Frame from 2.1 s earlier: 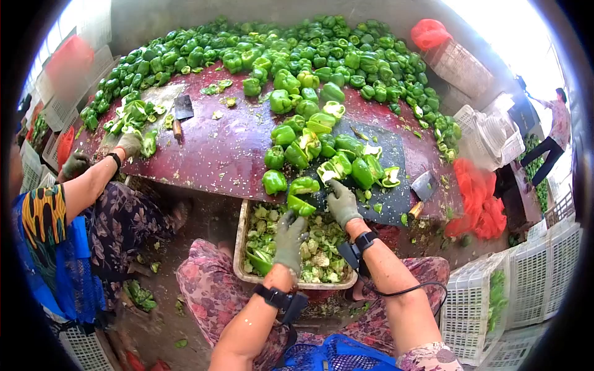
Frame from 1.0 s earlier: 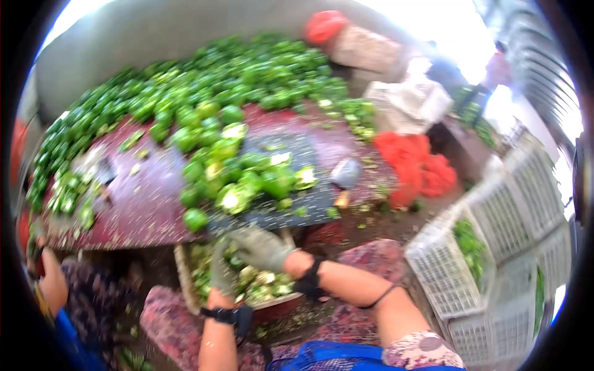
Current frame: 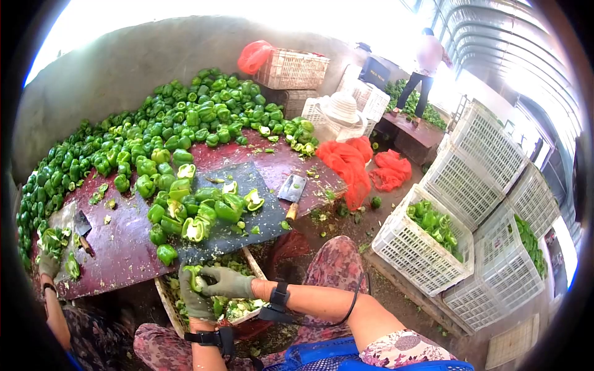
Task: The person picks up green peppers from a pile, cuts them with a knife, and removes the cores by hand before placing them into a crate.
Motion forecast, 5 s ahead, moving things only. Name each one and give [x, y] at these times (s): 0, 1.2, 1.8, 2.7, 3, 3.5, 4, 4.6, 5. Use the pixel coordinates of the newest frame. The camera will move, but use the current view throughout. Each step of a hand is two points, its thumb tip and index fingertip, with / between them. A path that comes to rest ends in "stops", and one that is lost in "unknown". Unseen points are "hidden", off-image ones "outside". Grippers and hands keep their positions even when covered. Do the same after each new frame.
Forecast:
cut green pepper piece: [196, 278] [205, 288] [216, 283] [254, 255] [402, 206] hidden hidden hidden hidden
cut green pepper piece: [194, 229] [194, 229] [194, 229] [194, 229] [194, 229] [194, 229] [188, 229] [196, 241] [207, 280]
left hand: [184, 271]/[188, 258] [195, 278]/[202, 273] [202, 277]/[207, 265] [189, 272]/[205, 261] [198, 275]/[207, 269] [203, 280]/[206, 275] [210, 280]/[209, 275] [195, 280]/[195, 277] [196, 274]/[203, 268]
right hand: [201, 290]/[196, 274] [209, 293]/[215, 280] [219, 280]/[214, 276] [266, 260]/[259, 248] [399, 214]/[399, 210] [283, 230]/[279, 224] [189, 240]/[189, 222] [201, 251]/[201, 240] [208, 292]/[209, 279]

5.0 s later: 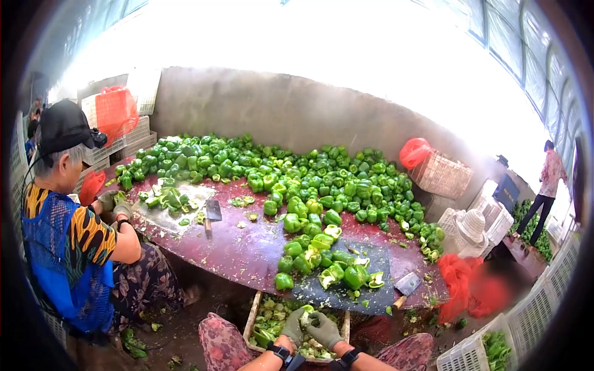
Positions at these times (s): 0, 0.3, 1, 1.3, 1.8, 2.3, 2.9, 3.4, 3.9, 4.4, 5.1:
cut green pepper piece: [307, 316] [311, 312] [314, 331] [314, 328] [317, 319] [326, 319] [323, 317] [335, 317] [334, 320] [327, 325] [337, 333]
left hand: [301, 308]/[309, 307] [307, 305]/[309, 305] [319, 327]/[322, 318] [318, 331]/[320, 317] [306, 309]/[315, 302] [323, 317]/[325, 307] [317, 313]/[317, 305] [321, 313]/[322, 309] [329, 322]/[328, 324] [297, 305]/[309, 303] [332, 328]/[330, 325]
right hand: [304, 325]/[310, 317] [305, 323]/[314, 309] [311, 343]/[310, 335] [309, 335]/[317, 323] [338, 319]/[322, 320] [339, 316]/[331, 314] [325, 330]/[329, 320] [335, 323]/[335, 315] [338, 327]/[343, 315] [338, 331]/[338, 312] [342, 336]/[339, 332]

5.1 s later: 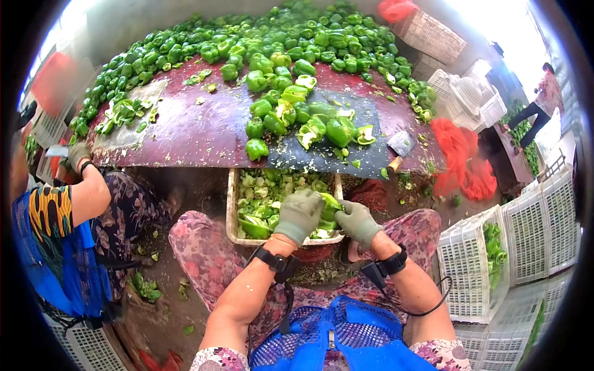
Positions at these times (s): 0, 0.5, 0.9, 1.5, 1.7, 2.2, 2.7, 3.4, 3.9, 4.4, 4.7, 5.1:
cut green pepper piece: [311, 133] [311, 133] [311, 133] [308, 129] [307, 138] [287, 197] [295, 206] [297, 195] [314, 189] [321, 195] [321, 192] [336, 179]
left hand: [321, 202]/[317, 198] [278, 175]/[291, 171] [282, 181]/[288, 179] [273, 184]/[280, 182] [274, 182]/[283, 181] [285, 188]/[289, 174] [294, 190]/[299, 180] [282, 179]/[291, 167] [269, 175]/[297, 169] [313, 198]/[319, 184] [314, 193]/[320, 178] [296, 180]/[305, 166]
right hand: [335, 212]/[331, 206] [341, 208]/[343, 184] [490, 215]/[487, 208] [309, 143]/[300, 133] [311, 145]/[304, 138] [289, 208]/[284, 189] [296, 217]/[292, 203] [303, 197]/[296, 195] [318, 196]/[320, 177] [336, 193]/[326, 187] [341, 188]/[321, 199] [332, 196]/[339, 183]

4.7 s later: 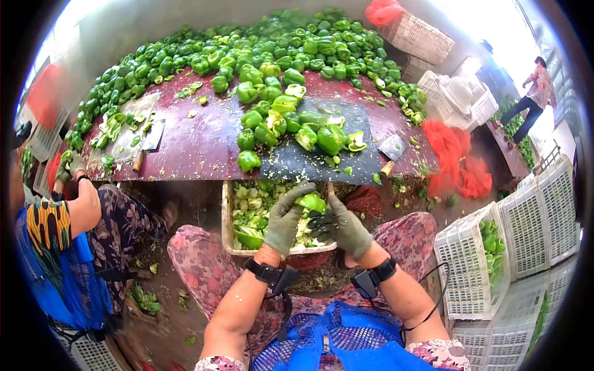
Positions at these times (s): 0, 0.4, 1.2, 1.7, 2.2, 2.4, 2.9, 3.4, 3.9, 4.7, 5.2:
cut green pepper piece: [312, 202] [327, 189] [380, 197] hidden hidden hidden hidden hidden hidden hidden hidden
cut green pepper piece: [355, 141] [355, 141] [355, 141] [355, 141] [354, 141] [356, 142] [310, 198] [281, 197] [285, 201] [287, 214] [296, 213]
left hand: [305, 203]/[310, 188] [287, 191]/[296, 177] [291, 192]/[308, 190] [286, 194]/[301, 194] [286, 195]/[301, 197] [293, 193]/[306, 197] [314, 196]/[303, 184] [284, 189]/[283, 185] [275, 193]/[279, 187] [278, 197]/[288, 195] [296, 204]/[298, 197]
right hand: [332, 196]/[313, 208] [323, 206]/[329, 192] [377, 210]/[382, 200] [454, 185]/[451, 182] [357, 143]/[357, 129] [359, 144]/[361, 133] [315, 206]/[317, 186] [286, 204]/[288, 182] [280, 209]/[286, 185] [286, 231]/[279, 197] [281, 231]/[289, 212]

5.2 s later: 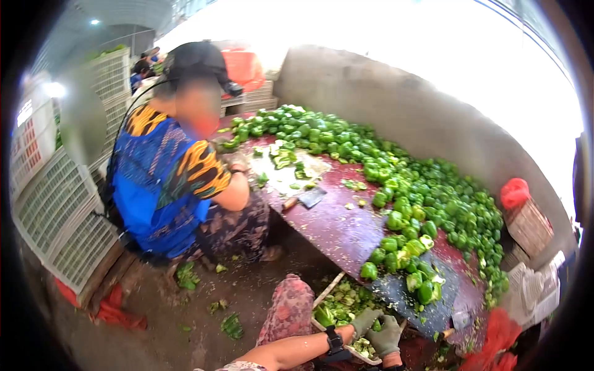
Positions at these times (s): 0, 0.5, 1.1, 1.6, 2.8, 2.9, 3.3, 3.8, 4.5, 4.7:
cut green pepper piece: [377, 325] [374, 326] [378, 322] [382, 310] [395, 315] [392, 315] [390, 310] [386, 312] [382, 317] [386, 319]
left hand: [379, 319]/[383, 316] [382, 313]/[383, 320] [386, 312]/[389, 311] [392, 311]/[375, 308] [393, 310]/[400, 305] [393, 313]/[399, 305] [393, 310]/[395, 302] [389, 310]/[391, 308] stops
right hand: [365, 328]/[378, 320] [364, 338]/[376, 324] [384, 325]/[391, 317] [392, 316]/[389, 317] [382, 328]/[394, 313] [398, 314]/[385, 316] [386, 321]/[399, 313] [380, 320]/[396, 313] [394, 316]/[388, 317] [403, 320]/[388, 319]

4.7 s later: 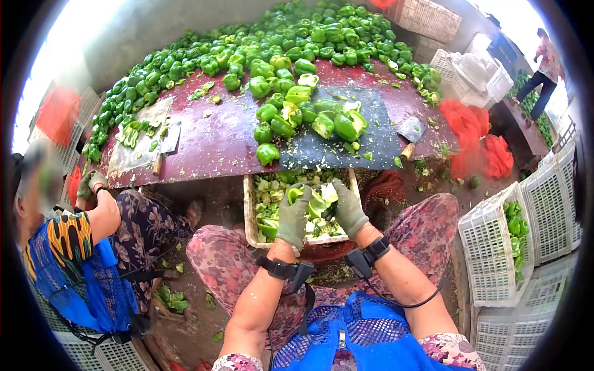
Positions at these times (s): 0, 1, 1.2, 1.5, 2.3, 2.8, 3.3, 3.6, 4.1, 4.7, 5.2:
cut green pepper piece: [312, 199] [310, 205] [316, 208] [329, 213] [326, 191] [318, 192] [350, 188] [448, 182] hidden hidden hidden
left hand: [308, 188]/[310, 185] [311, 189]/[324, 189] [322, 200]/[327, 198] [332, 211]/[338, 198] [302, 187]/[308, 175] [301, 189]/[302, 179] [320, 187]/[332, 171] [323, 188]/[342, 181] [319, 185]/[327, 183] [310, 184]/[323, 183] [305, 180]/[312, 176]
right hand: [336, 181]/[323, 189] [325, 202]/[324, 188] [331, 204]/[331, 199] [331, 198]/[329, 191] [339, 189]/[328, 181] [330, 192]/[326, 181] [359, 198]/[359, 176] [453, 191]/[454, 173] [457, 157]/[461, 149] [342, 147]/[342, 133] [340, 131]/[340, 123]

